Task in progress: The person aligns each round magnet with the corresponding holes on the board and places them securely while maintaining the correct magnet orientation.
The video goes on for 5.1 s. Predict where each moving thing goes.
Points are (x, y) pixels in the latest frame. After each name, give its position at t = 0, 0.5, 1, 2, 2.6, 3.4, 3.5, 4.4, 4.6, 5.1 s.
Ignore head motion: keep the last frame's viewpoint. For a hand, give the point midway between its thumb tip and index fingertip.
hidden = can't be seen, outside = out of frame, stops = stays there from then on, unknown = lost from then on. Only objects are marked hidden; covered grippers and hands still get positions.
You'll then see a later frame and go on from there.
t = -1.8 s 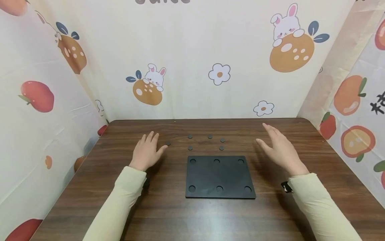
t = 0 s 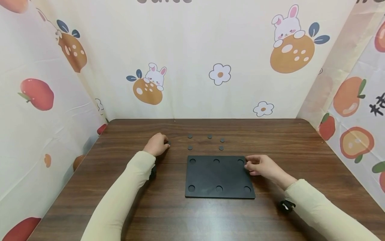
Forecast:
small round black magnet: (168, 143) (168, 143) (168, 143) (171, 147) (180, 152) (190, 157) (191, 158) (193, 161) stops
left hand: (168, 144) (167, 145) (167, 146) (170, 150) (179, 154) (189, 159) (190, 159) (192, 162) stops

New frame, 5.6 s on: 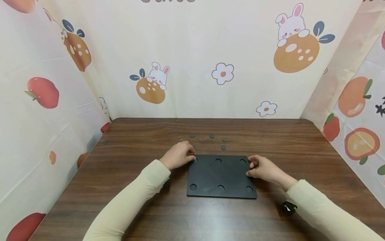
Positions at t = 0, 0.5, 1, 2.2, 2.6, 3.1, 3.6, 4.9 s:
small round black magnet: (192, 147) (192, 147) (192, 147) (192, 147) (192, 147) (192, 147) (191, 148) (196, 160)
left hand: (196, 157) (193, 149) (191, 144) (192, 148) (192, 149) (191, 149) (190, 150) (195, 163)

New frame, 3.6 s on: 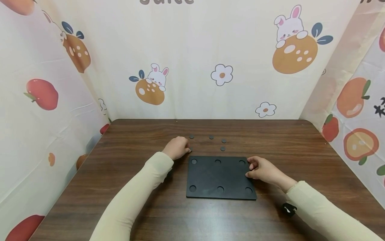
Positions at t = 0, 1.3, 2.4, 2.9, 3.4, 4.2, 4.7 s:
small round black magnet: (190, 149) (195, 161) (193, 180) (193, 187) (193, 188) (194, 189) hidden
left hand: (189, 151) (194, 164) (191, 184) (191, 190) (191, 192) (192, 191) (195, 186)

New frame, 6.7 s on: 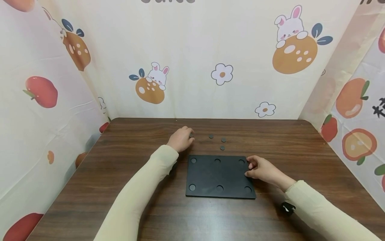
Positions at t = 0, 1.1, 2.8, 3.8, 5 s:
small round black magnet: (191, 135) (191, 136) (197, 142) (212, 151) (218, 161)
left hand: (194, 136) (191, 137) (197, 144) (213, 154) (219, 163)

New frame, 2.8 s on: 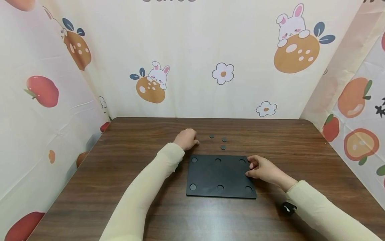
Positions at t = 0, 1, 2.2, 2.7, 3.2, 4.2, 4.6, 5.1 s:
small round black magnet: (198, 142) (213, 151) (219, 161) stops
left hand: (197, 143) (214, 154) (220, 162) (220, 163) (220, 163) (221, 162) (216, 152) (202, 153)

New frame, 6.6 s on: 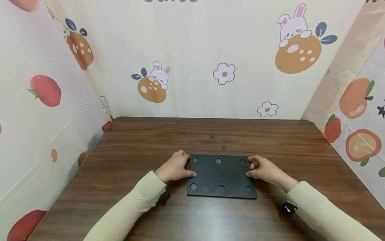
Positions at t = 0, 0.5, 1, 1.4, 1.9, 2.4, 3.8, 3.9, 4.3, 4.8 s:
right hand: (248, 168) (248, 167) (250, 162) (246, 154) (237, 144) (229, 142) (224, 148) (224, 148) (226, 149) (229, 149)

